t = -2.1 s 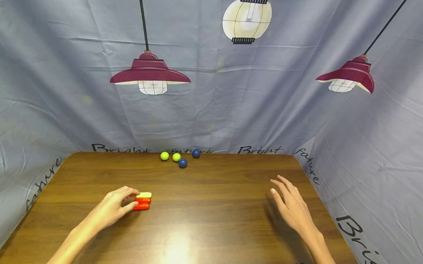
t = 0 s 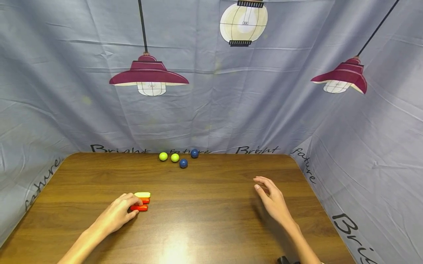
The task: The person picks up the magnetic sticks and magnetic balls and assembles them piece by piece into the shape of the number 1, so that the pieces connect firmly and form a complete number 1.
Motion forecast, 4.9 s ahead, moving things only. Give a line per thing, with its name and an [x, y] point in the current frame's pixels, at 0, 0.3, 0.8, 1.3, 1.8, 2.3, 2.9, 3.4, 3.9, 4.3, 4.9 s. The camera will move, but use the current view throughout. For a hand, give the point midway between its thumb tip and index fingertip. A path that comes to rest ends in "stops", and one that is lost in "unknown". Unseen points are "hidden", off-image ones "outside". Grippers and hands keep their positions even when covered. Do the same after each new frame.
red magnetic stick: [139, 208] [140, 209] [144, 208] [155, 208] [165, 208] [176, 207] [182, 202] [185, 201] [188, 199] [191, 197] [191, 197]
left hand: [143, 211] [143, 211] [148, 211] [159, 210] [170, 210] [180, 209] [187, 205] [190, 202] [192, 199] [195, 199] [195, 197]
right hand: [259, 183] [254, 183] [248, 182] [240, 179] [236, 178] [230, 177] [225, 175] [221, 172] [216, 170] [213, 168] [208, 164]

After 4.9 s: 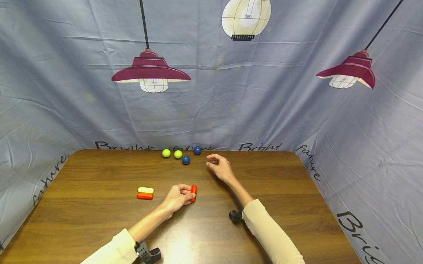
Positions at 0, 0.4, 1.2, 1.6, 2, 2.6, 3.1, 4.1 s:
red magnetic stick: [194, 194] [194, 193] [194, 191] [194, 191] [194, 191] [194, 192] [194, 190] [198, 181]
left hand: [197, 194] [198, 193] [198, 192] [198, 192] [199, 192] [199, 193] [199, 191] [203, 182]
right hand: [211, 161] [209, 156] [206, 151] [204, 150] [202, 149] [201, 150] [201, 151] [203, 153]

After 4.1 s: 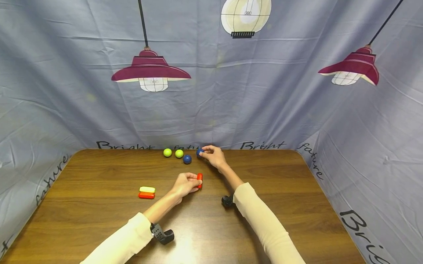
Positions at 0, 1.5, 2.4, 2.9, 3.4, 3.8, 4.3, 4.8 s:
red magnetic stick: [200, 180] [203, 176] [205, 175] [206, 174] [209, 170] [209, 168] [209, 166] [210, 163]
blue magnetic ball: [200, 153] [205, 163] [205, 164] [206, 164] [209, 161] [209, 159] [209, 157] [209, 155]
left hand: [204, 181] [208, 176] [209, 175] [211, 173] [208, 173] [203, 172] [196, 168] [192, 163]
right hand: [205, 152] [210, 163] [210, 164] [211, 163] [213, 160] [214, 158] [214, 156] [214, 154]

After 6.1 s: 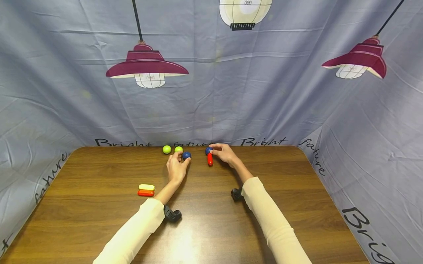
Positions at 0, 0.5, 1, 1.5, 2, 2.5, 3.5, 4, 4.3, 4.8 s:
blue magnetic ball: [186, 156] [187, 156] [187, 156] [199, 161] [208, 168] stops
left hand: [190, 156] [191, 155] [192, 155] [203, 161] [212, 168] stops
right hand: [214, 149] [213, 149] [214, 149] [214, 149] [213, 149] [213, 149] [213, 149] [215, 153] [214, 164] [214, 167]

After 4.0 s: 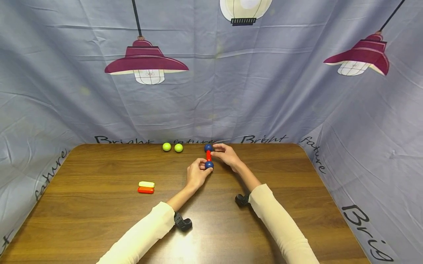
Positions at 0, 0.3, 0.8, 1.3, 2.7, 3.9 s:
red magnetic stick: [145, 191] [145, 191] [145, 191] [145, 191] [146, 191] [167, 190]
left hand: [214, 166] [214, 166] [213, 167] [194, 167] [150, 191] [170, 193]
right hand: [216, 150] [214, 162] stops

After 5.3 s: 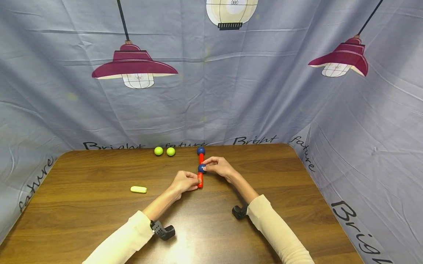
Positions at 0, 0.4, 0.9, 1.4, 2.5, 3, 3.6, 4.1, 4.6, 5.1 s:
lime green magnetic ball: [171, 152] [171, 152] [171, 152] [171, 152] [171, 152] [171, 152] [171, 151] [170, 151] [173, 154] [182, 161]
left hand: [204, 181] [206, 180] [207, 180] [206, 180] [187, 162] [175, 151] [176, 149] [175, 149] [179, 153] [187, 161]

